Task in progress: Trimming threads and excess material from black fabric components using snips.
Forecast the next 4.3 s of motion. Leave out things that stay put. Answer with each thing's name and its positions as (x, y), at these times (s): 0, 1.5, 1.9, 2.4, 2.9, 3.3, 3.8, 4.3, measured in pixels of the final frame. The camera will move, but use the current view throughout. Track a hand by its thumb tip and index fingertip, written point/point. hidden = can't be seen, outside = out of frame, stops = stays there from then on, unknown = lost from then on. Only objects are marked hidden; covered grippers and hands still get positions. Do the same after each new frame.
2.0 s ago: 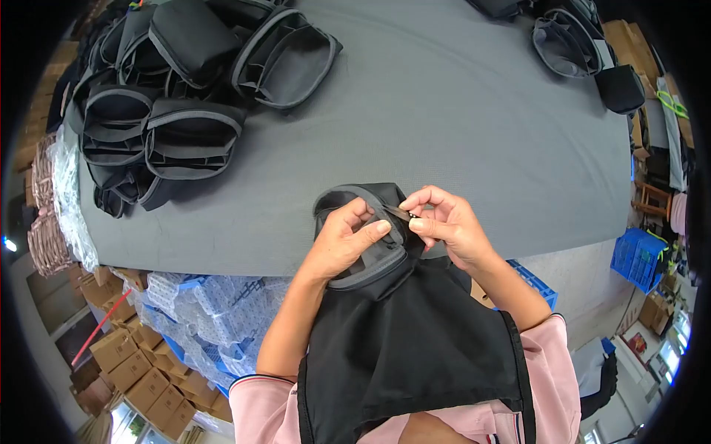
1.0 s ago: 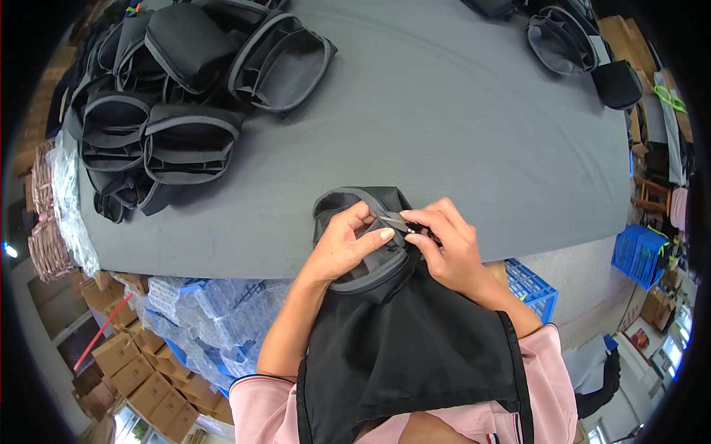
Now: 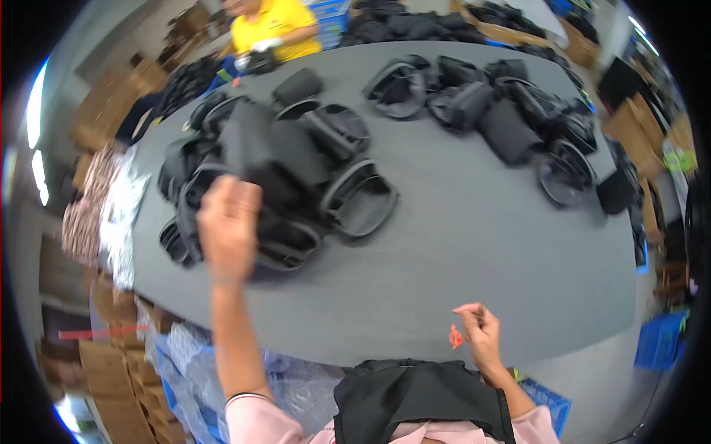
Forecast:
thread snips with orange cord: (475, 319) (456, 195) (444, 319) (441, 318) (426, 309) (440, 312) (448, 322) (438, 319)
black fabric pouch: (253, 150) (222, 117) stops
black fabric pouch: (396, 90) (425, 152) (468, 250) (400, 313) (384, 305) (393, 294) (386, 298) (386, 303)
left hand: (248, 187)/(240, 191) (431, 167)/(429, 166) (471, 287)/(458, 272) (428, 328)/(425, 323) (407, 309)/(403, 307) (414, 300)/(413, 301) (411, 310)/(411, 318) (417, 315)/(409, 327)
right hand: (466, 312)/(457, 314) (445, 191)/(445, 187) (449, 315)/(437, 305) (426, 316)/(427, 320) (420, 310)/(415, 319) (432, 305)/(430, 309) (443, 326)/(446, 314) (445, 327)/(442, 315)

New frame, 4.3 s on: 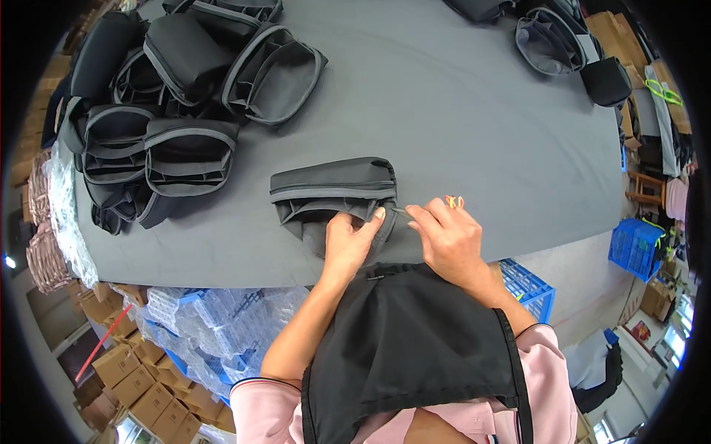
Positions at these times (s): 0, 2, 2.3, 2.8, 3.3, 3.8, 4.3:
thread snips with orange cord: (409, 215) (419, 235) (418, 221) (412, 255) (429, 248) (421, 241) (426, 240)
black fabric pouch: (334, 203) (357, 240) (351, 231) (351, 233) (358, 234) stops
left hand: (379, 210)/(373, 225) (389, 286)/(389, 278) (392, 268)/(389, 254) (393, 270)/(387, 256) (379, 256)/(388, 246) (378, 258)/(389, 253) (378, 257)/(388, 253)
right hand: (419, 224)/(414, 210) (405, 245)/(402, 243) (405, 227)/(411, 215) (420, 259)/(417, 246) (424, 257)/(420, 240) (417, 251)/(416, 233) (423, 248)/(421, 230)

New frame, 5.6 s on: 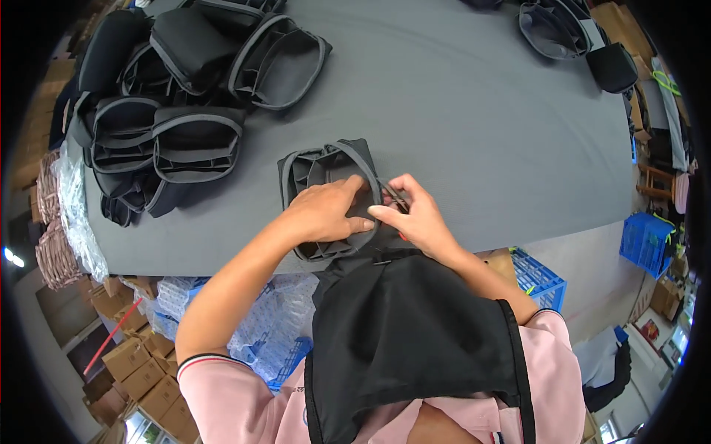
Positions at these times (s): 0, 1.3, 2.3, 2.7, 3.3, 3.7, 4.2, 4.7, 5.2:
thread snips with orange cord: (394, 196) (408, 193) (403, 183) (408, 184) (406, 194) (419, 189) (409, 206) (435, 197) (398, 166)
black fabric pouch: (330, 198) (348, 208) (344, 212) (343, 217) stops
left hand: (364, 220)/(358, 186) (376, 171)/(366, 179) (379, 217)/(363, 210) (377, 210)/(365, 210) (380, 202)/(370, 203) (386, 197)/(370, 203) (387, 194)/(373, 202) (387, 196)/(374, 203) (388, 208)/(376, 206)
right hand: (377, 201)/(387, 193) (404, 199)/(406, 185) (390, 196)/(397, 196) (388, 198)/(391, 196) (394, 206)/(405, 200) (402, 207)/(403, 206) (416, 214)/(412, 198) (419, 199)/(422, 189) (384, 183)/(394, 180)

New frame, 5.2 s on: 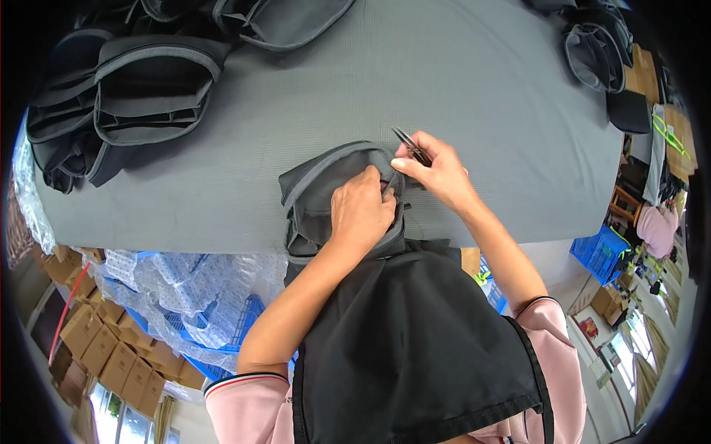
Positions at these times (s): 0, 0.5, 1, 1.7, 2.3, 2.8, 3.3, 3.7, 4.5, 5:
thread snips with orange cord: (413, 149) (425, 174) (428, 172) (420, 175) (425, 167) (408, 161) (456, 221) (438, 223) (427, 230) (447, 209)
black fabric pouch: (341, 200) (342, 196) (344, 195) (346, 196) (347, 196) (366, 208) (416, 233) (416, 244) (417, 250) (402, 248)
left hand: (390, 193)/(375, 188) (388, 189)/(374, 188) (388, 186)/(375, 184) (387, 184)/(372, 181) (387, 187)/(374, 186) (408, 195)/(390, 182) (409, 190)/(399, 186) (400, 198)/(393, 196) (400, 204)/(400, 194) (401, 223)/(395, 212)
right hand: (394, 166)/(403, 162) (403, 191)/(405, 186) (405, 189)/(404, 183) (402, 190)/(402, 184) (399, 176)/(408, 167) (409, 165)/(412, 161) (445, 224)/(456, 206) (440, 230)/(444, 214) (436, 235)/(439, 222) (453, 215)/(457, 197)

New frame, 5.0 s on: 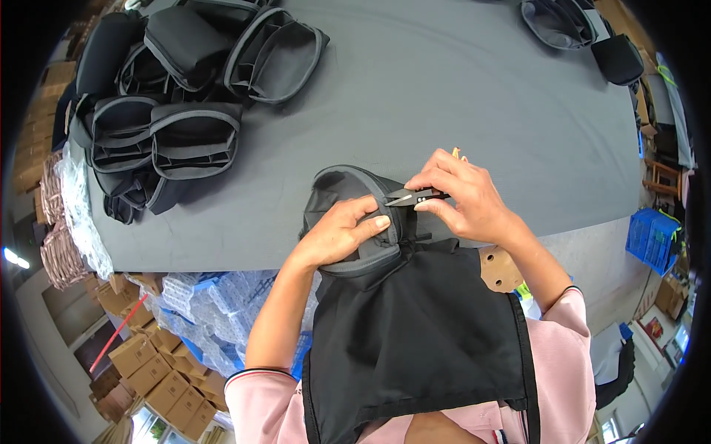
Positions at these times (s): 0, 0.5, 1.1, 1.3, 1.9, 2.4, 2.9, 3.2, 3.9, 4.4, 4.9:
thread snips with orange cord: (416, 196) (418, 203) (433, 202) (416, 202) (483, 167) (494, 104) (505, 18) outside (502, 13) (481, 201) (457, 169)
black fabric pouch: (358, 224) (363, 219) (363, 216) (364, 213) (326, 149) (113, 65) (131, 58) (140, 31) (157, 2) stops
black fabric pouch: hidden hidden hidden hidden outside outside outside outside outside (451, 122) (357, 149)
left hand: (385, 218)/(385, 213) (396, 231)/(379, 231) (394, 233)/(397, 224) (399, 232)/(391, 230) (323, 165)/(309, 144) (151, 100)/(114, 76) (202, 68)/(149, 49) (198, 33)/(156, 24) (260, 19)/outside (411, 109)/(395, 78) (372, 201)/(372, 187)
right hand: (424, 202)/(421, 183) (435, 204)/(422, 189) (443, 209)/(434, 192) (438, 207)/(430, 191) (463, 171)/(467, 154) (481, 94)/(470, 101) (492, 13)/(490, 16) outside (478, 12)/(485, 18) (487, 178)/(486, 181) (438, 167)/(432, 165)

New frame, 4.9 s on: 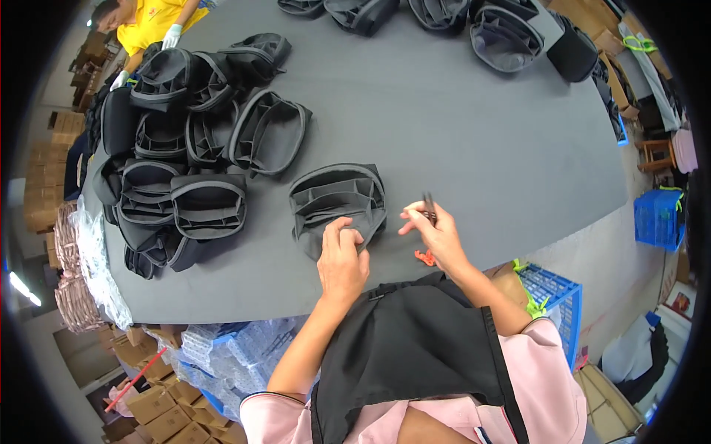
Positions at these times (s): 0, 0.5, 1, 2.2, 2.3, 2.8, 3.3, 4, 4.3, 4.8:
thread snips with orange cord: (430, 211) (395, 212) (388, 225) (397, 232) (400, 241) (398, 245) (393, 241) (401, 229) (384, 226) (397, 249)
black fabric pouch: (338, 209) (326, 230) (318, 222) (323, 220) (323, 220) (326, 222) (328, 224) (328, 217) (321, 226) (345, 250)
left hand: (360, 249)/(358, 237) (378, 236)/(353, 243) (365, 227)/(351, 225) (362, 216)/(354, 227) (365, 216)/(358, 224) (368, 218)/(363, 222) (368, 219)/(363, 222) (375, 243)/(353, 216) (369, 259)/(351, 235) (377, 284)/(379, 283)
right hand: (413, 212)/(408, 211) (372, 226)/(376, 223) (386, 233)/(386, 215) (394, 236)/(392, 226) (396, 246)/(393, 234) (398, 248)/(392, 236) (396, 246)/(392, 236) (387, 241)/(380, 226) (377, 235)/(366, 226) (391, 270)/(391, 263)

